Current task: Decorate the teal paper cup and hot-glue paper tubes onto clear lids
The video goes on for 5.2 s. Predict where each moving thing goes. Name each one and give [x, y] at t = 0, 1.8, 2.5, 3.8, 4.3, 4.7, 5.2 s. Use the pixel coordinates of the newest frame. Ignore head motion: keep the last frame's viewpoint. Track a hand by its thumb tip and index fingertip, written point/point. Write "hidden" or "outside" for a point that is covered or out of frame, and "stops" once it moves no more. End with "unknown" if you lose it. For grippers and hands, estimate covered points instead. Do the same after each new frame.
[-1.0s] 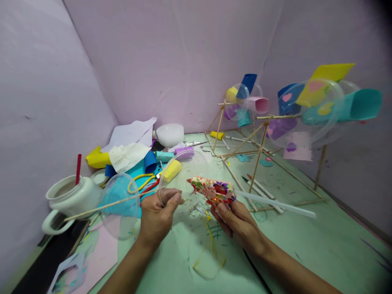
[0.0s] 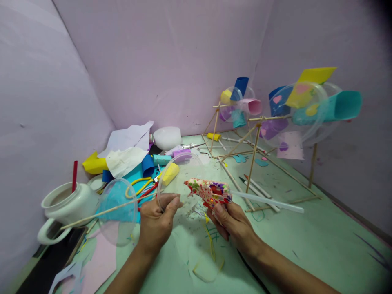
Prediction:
floral hot glue gun: [209, 193] [209, 194] [209, 194] hidden [210, 192] [209, 193] [235, 177]
clear plastic lid: [181, 184] [179, 184] [180, 184] [175, 183] [180, 182] [181, 183] [185, 201]
left hand: [178, 198]/[181, 200] [175, 197]/[178, 201] [174, 197]/[178, 200] [175, 194]/[177, 198] [178, 196]/[180, 200] [179, 198]/[181, 201] [181, 196]/[171, 187]
right hand: [212, 203]/[211, 221] [209, 207]/[218, 228] [209, 206]/[210, 228] unknown

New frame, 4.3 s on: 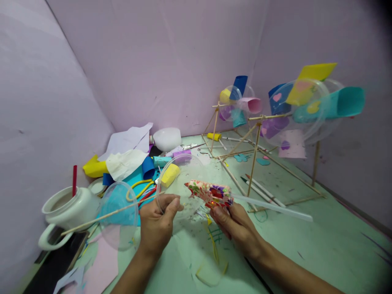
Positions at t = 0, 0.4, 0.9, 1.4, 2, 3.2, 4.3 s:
floral hot glue gun: [211, 194] [210, 195] [236, 178] [236, 179] [224, 167] [224, 121] [209, 190]
clear plastic lid: [180, 185] [181, 185] [187, 203] [192, 210] stops
clear plastic lid: [119, 215] [119, 215] [119, 215] [119, 217] [138, 195] [147, 203] [168, 186]
wooden skewer: [108, 216] [108, 216] [108, 216] [121, 210] [149, 177] [186, 148] [177, 165]
left hand: [179, 199]/[181, 203] [180, 200]/[182, 203] [182, 199]/[172, 189] [94, 207]/[100, 193] [126, 205]/[132, 202] [147, 194]/[144, 197] [171, 198]/[169, 194]
right hand: [211, 209]/[218, 228] [210, 208]/[219, 228] [240, 185]/[232, 204] [221, 197]/[232, 211] [196, 188]/[199, 180] [186, 139]/[192, 138] [211, 200]/[216, 216]

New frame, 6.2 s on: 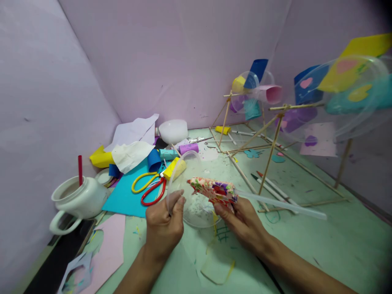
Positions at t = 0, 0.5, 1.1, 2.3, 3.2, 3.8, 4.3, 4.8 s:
floral hot glue gun: [214, 190] [213, 191] [214, 191] [213, 188] [215, 188] [226, 185] [214, 188] [215, 188]
clear plastic lid: [183, 183] [184, 182] [184, 183] [182, 180] [181, 180] [176, 179] [181, 181] [182, 180]
right hand: [213, 204]/[200, 190] [212, 205]/[201, 190] [213, 205]/[203, 206] [212, 199]/[210, 220] [214, 200]/[210, 215] [223, 197]/[217, 214] [214, 202]/[218, 222] [215, 201]/[218, 221]

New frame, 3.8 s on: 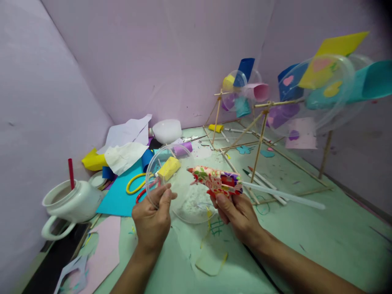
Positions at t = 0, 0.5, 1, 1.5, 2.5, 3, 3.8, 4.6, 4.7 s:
floral hot glue gun: [217, 181] [207, 185] [207, 185] [207, 185] [207, 184] [231, 172] [224, 168] [236, 165] [235, 165]
clear plastic lid: [170, 177] [175, 179] [175, 179] [175, 179] [176, 178] [156, 174] [193, 206] [191, 198] [189, 199]
left hand: [169, 190]/[172, 190] [173, 192]/[174, 188] [174, 192]/[175, 187] [174, 193]/[176, 190] [174, 193]/[179, 193] [157, 182]/[160, 182] [180, 199]/[177, 203] [180, 195]/[180, 198] [179, 194]/[178, 199]
right hand: [214, 193]/[210, 209] [207, 197]/[211, 216] [207, 196]/[211, 216] [208, 196]/[210, 215] [208, 197]/[209, 214] [216, 184]/[215, 189] [212, 180]/[215, 176] [212, 182]/[214, 173] [210, 183]/[213, 174]

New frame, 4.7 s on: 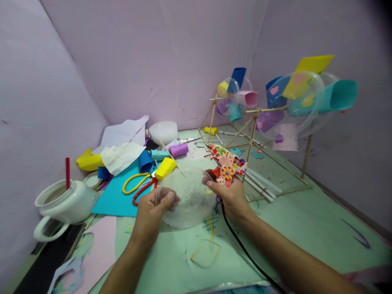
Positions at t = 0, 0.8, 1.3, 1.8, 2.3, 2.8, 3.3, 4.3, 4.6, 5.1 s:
floral hot glue gun: [228, 165] [220, 168] [221, 168] [225, 166] [203, 185] [196, 194] [198, 194] [203, 192] [201, 195] [199, 195]
clear plastic lid: [186, 198] [181, 199] [182, 200] [184, 196] [162, 187] [166, 188] [165, 187] [164, 188] [167, 190] [169, 190]
clear plastic lid: [186, 197] [181, 197] [182, 198] [184, 194] [162, 186] [167, 187] [166, 187] [165, 188] [168, 189] [169, 190]
left hand: [176, 192]/[175, 197] [170, 189]/[168, 193] [173, 191]/[169, 193] [172, 190]/[169, 193] [156, 186]/[152, 189] [160, 190]/[156, 191] [164, 197]/[165, 199] [156, 186]/[153, 190] [161, 188]/[156, 191] [162, 189]/[159, 193]
right hand: [205, 181]/[207, 173] [202, 186]/[203, 178] [202, 188]/[204, 177] [204, 184]/[208, 178] [200, 199]/[198, 199] [194, 207]/[183, 193] unknown

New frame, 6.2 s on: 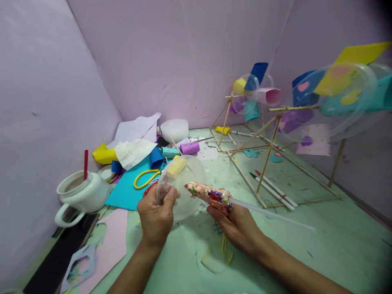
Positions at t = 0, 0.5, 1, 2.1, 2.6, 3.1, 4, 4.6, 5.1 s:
floral hot glue gun: [210, 197] [210, 197] [210, 197] [224, 186] [221, 185] [212, 191] [211, 195] [217, 193] [213, 194]
left hand: [175, 188]/[173, 192] [174, 188]/[173, 192] [175, 187]/[173, 192] [169, 183]/[166, 187] [169, 182]/[165, 186] [171, 185]/[168, 187] [177, 192]/[173, 192] [170, 183]/[166, 187] [172, 184]/[169, 187]
right hand: [210, 206]/[201, 196] [210, 206]/[200, 193] [209, 206]/[199, 191] [216, 194]/[206, 187] [216, 195]/[207, 193] [210, 202]/[204, 212] [208, 207]/[199, 193] [213, 205]/[205, 196] [209, 205]/[201, 204]

